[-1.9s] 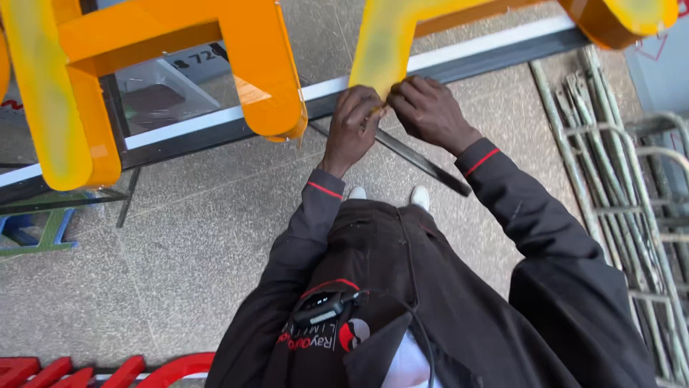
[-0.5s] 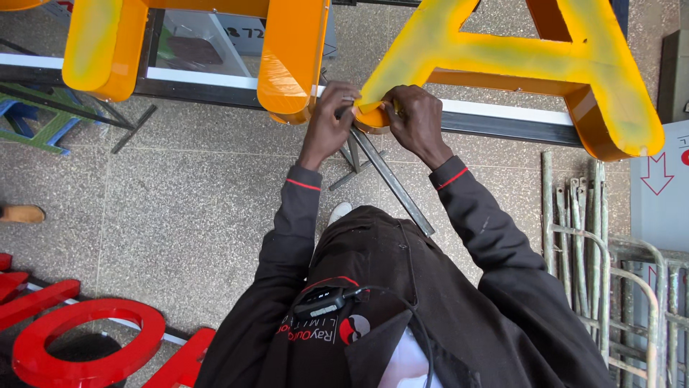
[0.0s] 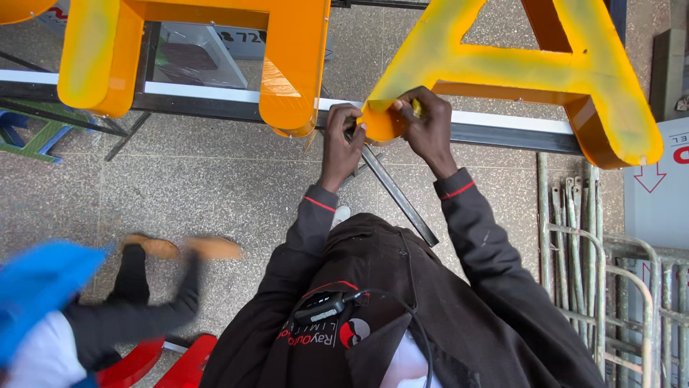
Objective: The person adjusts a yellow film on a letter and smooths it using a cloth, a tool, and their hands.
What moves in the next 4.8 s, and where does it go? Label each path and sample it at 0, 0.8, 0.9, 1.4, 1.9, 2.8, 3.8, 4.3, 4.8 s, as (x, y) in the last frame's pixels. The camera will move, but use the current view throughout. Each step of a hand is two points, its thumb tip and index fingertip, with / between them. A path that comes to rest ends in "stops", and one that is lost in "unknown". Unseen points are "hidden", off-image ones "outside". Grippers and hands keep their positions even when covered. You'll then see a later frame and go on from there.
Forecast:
yellow protective film with tan backing: (394, 99) (458, 97) (465, 98) (467, 94) (430, 62) (465, 40) (479, 46) (612, 24) (572, 63)
left hand: (363, 127)/(362, 117) (365, 126)/(378, 114) (366, 123)/(380, 115) (427, 89)/(447, 53) (457, 63)/(447, 54) (431, 73)/(418, 30) (436, 74)/(428, 55) (444, 79)/(434, 62) (514, 75)/(523, 69)
right hand: (397, 106)/(401, 109) (473, 96)/(474, 100) (480, 94)/(480, 98) (491, 91)/(486, 91) (423, 96)/(427, 41) (444, 52)/(434, 50) (479, 29)/(473, 39) outside (583, 41)/(587, 38)

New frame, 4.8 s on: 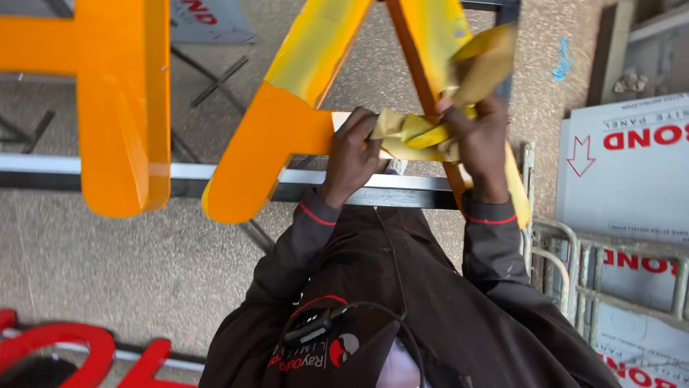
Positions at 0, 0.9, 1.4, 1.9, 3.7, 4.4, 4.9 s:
yellow protective film with tan backing: (436, 127) (586, 120) (461, 167) (483, 212) (454, 163) (459, 135) (466, 128)
left hand: (382, 133)/(390, 127) (429, 154)/(436, 124) (474, 177)/(478, 145) (465, 204)/(463, 191) (463, 133)/(439, 151) unknown
right hand: (443, 107)/(451, 99) (588, 129)/(578, 115) (450, 158)/(448, 171) (495, 204)/(502, 188) (438, 168)/(459, 161) (453, 138)/(469, 138) (463, 147)/(478, 155)

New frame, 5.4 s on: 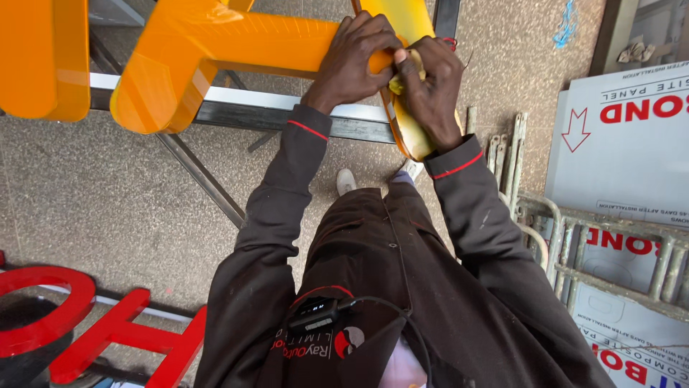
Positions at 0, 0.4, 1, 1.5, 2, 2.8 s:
yellow protective film with tan backing: (405, 73) (437, 86) (436, 109) (429, 133) (450, 127) (474, 120)
left hand: (398, 69)/(397, 60) (416, 117)/(412, 83) (413, 115)/(415, 116) (406, 154)/(416, 122) (429, 140)/(420, 147) (444, 112)/(451, 105)
right hand: (402, 54)/(411, 78) (452, 42)/(442, 73) (426, 110)/(438, 71) (423, 125)/(428, 122) (447, 126)/(450, 91) (468, 132)/(462, 98)

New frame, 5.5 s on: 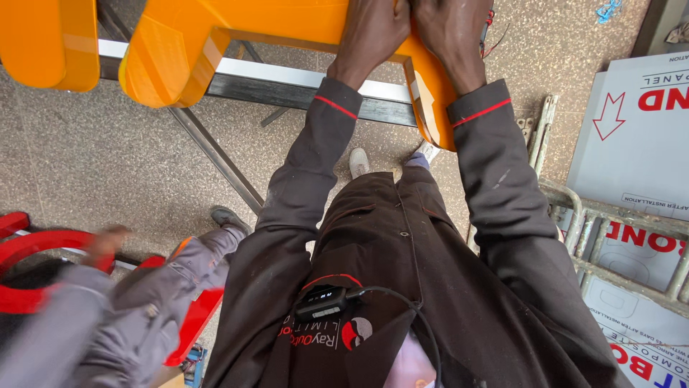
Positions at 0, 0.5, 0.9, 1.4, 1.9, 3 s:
yellow protective film with tan backing: hidden (429, 18) outside outside outside outside

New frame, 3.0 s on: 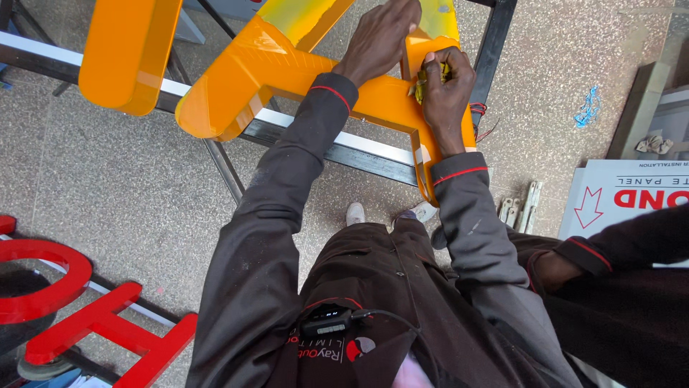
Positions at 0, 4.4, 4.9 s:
yellow protective film with tan backing: (431, 78) (474, 63) (479, 67)
right hand: (432, 53)/(430, 65) (511, 33)/(505, 50) (504, 45)/(507, 47)

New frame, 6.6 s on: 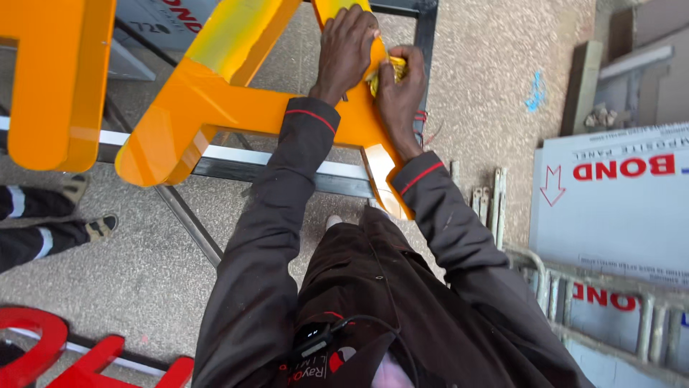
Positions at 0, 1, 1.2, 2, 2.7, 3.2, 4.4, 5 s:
yellow protective film with tan backing: (388, 73) (369, 80) (371, 78) (366, 116) (338, 90) (288, 74) (283, 74) (257, 76)
left hand: (380, 23)/(381, 26) outside outside (348, 89)/(334, 84) (225, 102)/(217, 85) (229, 74)/(235, 70) (230, 82)/(242, 63) (219, 55)/(226, 51)
right hand: (388, 66)/(392, 60) (361, 86)/(365, 67) (362, 83)/(368, 58) (356, 98)/(347, 89) (324, 62)/(312, 59) (289, 38)/(284, 35) (281, 45)/(276, 40) (243, 69)/(239, 50)

